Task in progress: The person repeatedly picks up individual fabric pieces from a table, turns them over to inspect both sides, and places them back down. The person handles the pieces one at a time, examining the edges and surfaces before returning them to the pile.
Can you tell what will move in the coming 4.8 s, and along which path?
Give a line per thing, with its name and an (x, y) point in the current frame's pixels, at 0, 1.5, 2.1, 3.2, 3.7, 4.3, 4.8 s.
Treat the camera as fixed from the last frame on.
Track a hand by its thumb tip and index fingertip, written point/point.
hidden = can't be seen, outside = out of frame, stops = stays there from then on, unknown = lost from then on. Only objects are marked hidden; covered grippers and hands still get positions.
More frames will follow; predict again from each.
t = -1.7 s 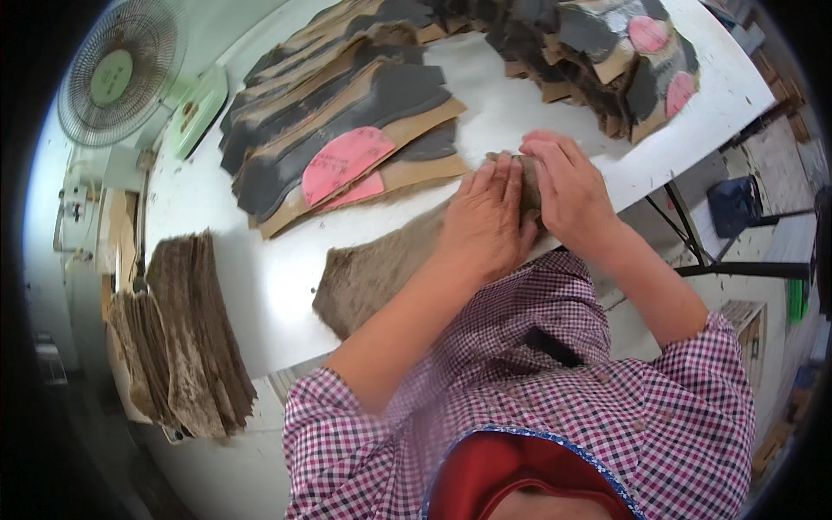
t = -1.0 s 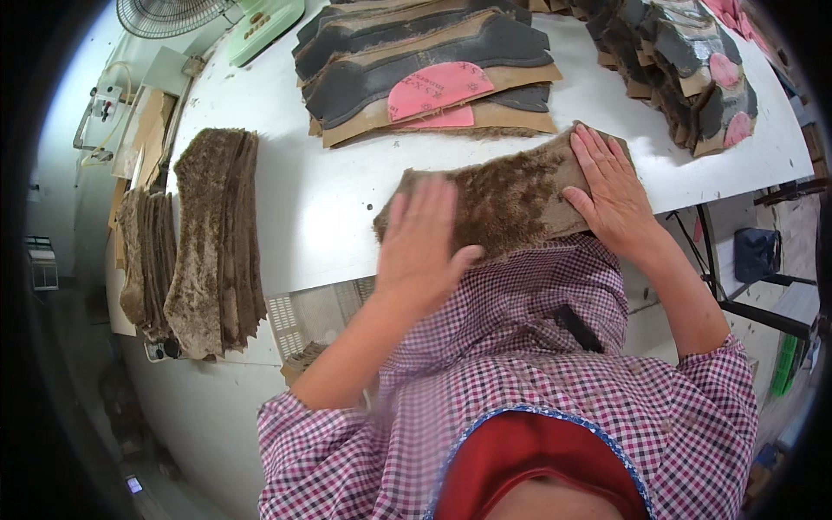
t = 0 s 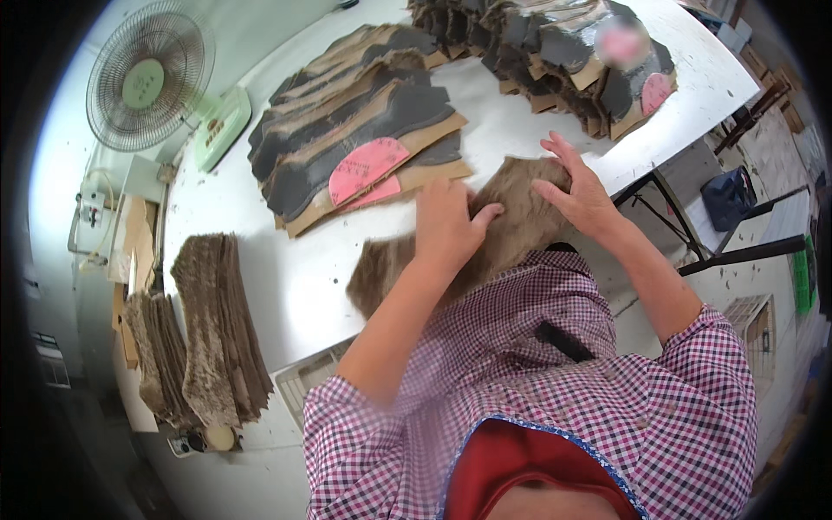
brown fur-lined boot panel: (465, 242) (216, 320) (179, 344) (176, 356) stops
tan leather boot upper with printed pink patch: (364, 156) (364, 156) (364, 156) (368, 160) (331, 179) (382, 216) (445, 262)
brown fur lining with grey backing: hidden hidden hidden hidden (350, 185) (526, 109) (465, 206)
left hand: (491, 212)/(467, 198) (247, 308)/(201, 286) (213, 344)/(179, 317) (301, 180)/(285, 171) (381, 222)/(382, 207) (397, 186)/(388, 176) (317, 244)/(357, 213)
right hand: (542, 184)/(551, 140) (487, 240)/(484, 236) (495, 229)/(492, 229) (372, 164)/(374, 161) (366, 159)/(376, 175) (557, 103)/(542, 88) (506, 212)/(469, 217)

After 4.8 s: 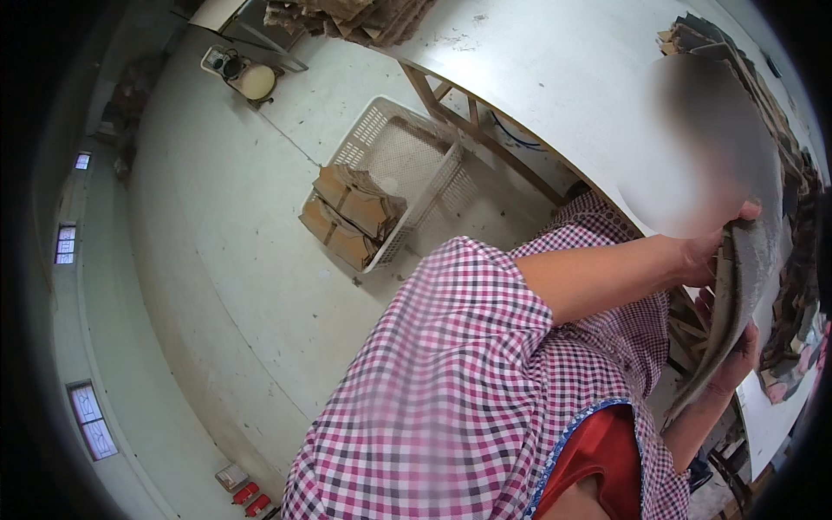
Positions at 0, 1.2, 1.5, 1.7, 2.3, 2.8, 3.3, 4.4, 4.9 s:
tan leather boot upper with printed pink patch: (723, 292) (697, 253) (693, 258) (695, 251) (701, 254) (698, 269) (701, 301) (687, 267) (687, 273)
brown fur lining with grey backing: (746, 286) (725, 276) (713, 269) (751, 267) (760, 282) (749, 269) (757, 316) (747, 264) (740, 276)
left hand: (751, 197)/(765, 225) (682, 290)/(706, 274) (688, 291)/(702, 274) (685, 288)/(698, 268) (686, 314)/(700, 291) (711, 230)/(732, 239) (707, 293)/(714, 300) (684, 233)/(713, 222) (694, 260)/(719, 245)
right hand: (752, 323)/(737, 290) (727, 291)/(719, 281) (716, 275)/(712, 265) (736, 326)/(748, 316) (726, 346)/(731, 338) (721, 335)/(724, 334) (764, 312)/(750, 272) (711, 328)/(731, 317) (711, 330)/(722, 328)

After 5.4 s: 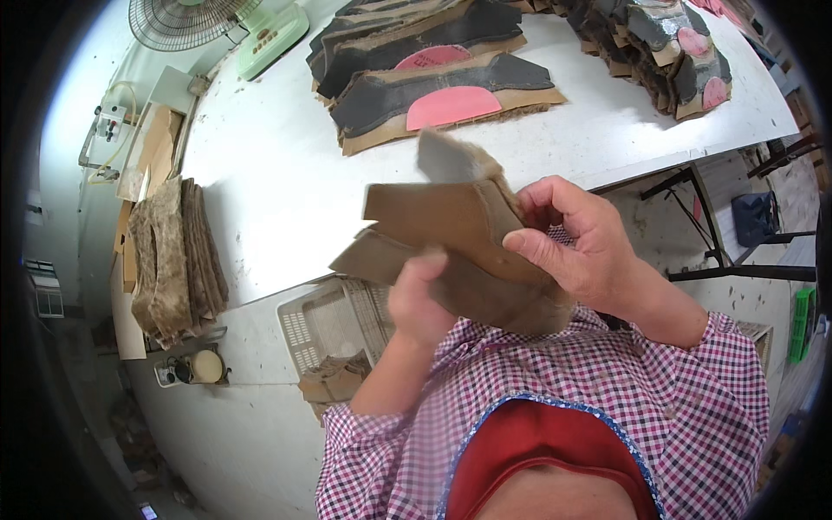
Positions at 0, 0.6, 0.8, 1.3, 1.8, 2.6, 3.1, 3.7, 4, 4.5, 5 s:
tan leather boot upper with printed pink patch: (458, 250) (469, 255) (465, 230) (471, 166) (477, 147) (441, 197) (443, 217) (418, 208) (409, 198) (429, 192) (407, 185)
brown fur lining with grey backing: (474, 162) (478, 189) (485, 150) hidden hidden (546, 215) (525, 190) (498, 181) (491, 186) (510, 192) (503, 185)
left hand: (433, 260)/(453, 211) (437, 254)/(462, 203) (431, 223)/(458, 177) (448, 217)/(457, 180) (475, 233)/(419, 177) (477, 297)/(482, 223) (459, 307)/(463, 222) (449, 277)/(449, 212) (447, 288)/(449, 218) (469, 266)/(459, 219) (484, 251)/(462, 212)
right hand: (514, 237)/(525, 225) (498, 219)/(504, 215) (498, 183)/(503, 176) (499, 69)/(498, 86) (535, 47)/(526, 63) (517, 148)/(484, 174) (520, 165)/(509, 170) (537, 232)/(541, 206) (535, 254)/(543, 228) (541, 263)/(546, 243) (531, 242)/(536, 222)

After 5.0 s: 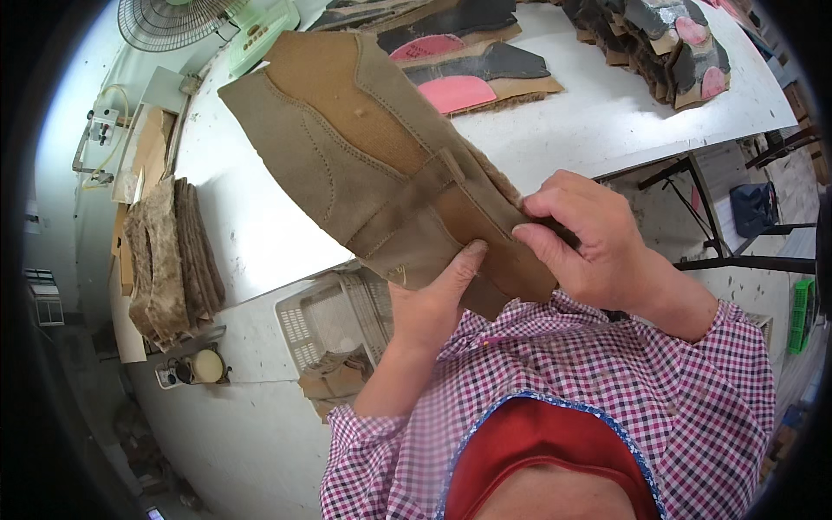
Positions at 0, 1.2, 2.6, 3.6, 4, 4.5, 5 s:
tan leather boot upper with printed pink patch: (397, 179) (433, 148) hidden hidden hidden hidden hidden
brown fur lining with grey backing: (497, 178) hidden (490, 173) (511, 187) (518, 168) (509, 181) (518, 178)
left hand: (477, 247)/(454, 207) (528, 259)/(517, 232) (461, 219)/(454, 208) (391, 188)/(384, 185) (474, 170)/(467, 137) (481, 177)/(483, 143) (491, 190)/(502, 156)
right hand: (527, 237)/(532, 216) (528, 185)/(527, 185) (512, 184)/(498, 164) (472, 219)/(467, 175) (519, 175)/(511, 150) (588, 140)/(604, 131) (595, 126)/(604, 119)

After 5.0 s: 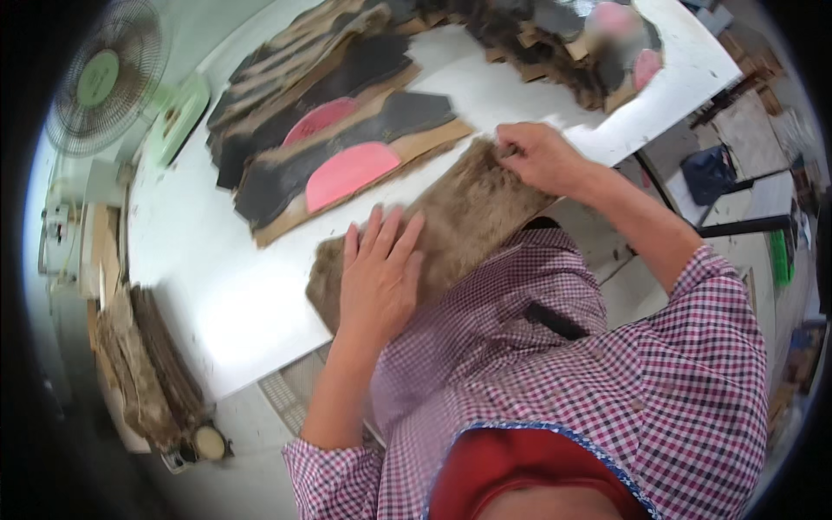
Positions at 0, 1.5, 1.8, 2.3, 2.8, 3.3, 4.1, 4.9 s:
tan leather boot upper with printed pink patch: hidden (442, 241) (483, 216) hidden hidden hidden hidden hidden
brown fur lining with grey backing: (435, 234) (428, 171) (441, 194) (443, 233) (435, 233) (408, 242) (418, 243) (180, 322)
left hand: (412, 254)/(415, 216) (376, 198)/(374, 212) (413, 219)/(407, 219) (438, 263)/(438, 230) (443, 262)/(445, 220) (489, 211)/(482, 170) (372, 254)/(332, 222) (173, 329)/(182, 334)
right hand: (504, 156)/(512, 146) (433, 308)/(426, 277) (437, 305)/(429, 274) (507, 157)/(508, 164) (502, 156)/(503, 151) (483, 174)/(472, 150) (491, 195)/(482, 142) (523, 148)/(509, 141)

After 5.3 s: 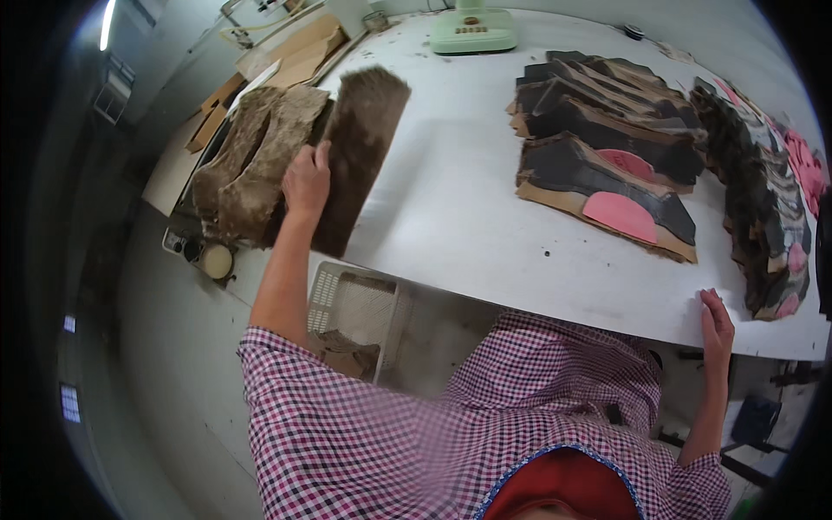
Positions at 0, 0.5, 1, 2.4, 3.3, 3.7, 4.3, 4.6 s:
brown fur lining with grey backing: (354, 159) (263, 155) stops
tan leather boot upper with plain pink patch: (608, 198) (608, 198) (609, 193) hidden (561, 261) (579, 276) (583, 255) (578, 257)
brown fur lining with grey backing: hidden hidden hidden (648, 289) (654, 270) (640, 263) (676, 236) (665, 242)
left hand: (319, 144)/(312, 159) (251, 157)/(248, 160) (518, 111)/(510, 103) (608, 256)/(641, 267) (556, 301)/(588, 276) (582, 321)/(610, 292) (598, 341)/(619, 301) (603, 348)/(623, 309)
right hand: (706, 312)/(703, 296) (708, 312)/(706, 300) (658, 219)/(653, 209) (678, 340)/(657, 310) (668, 278)/(655, 279) (628, 285)/(617, 278) (662, 328)/(662, 317) (663, 329)/(662, 317)

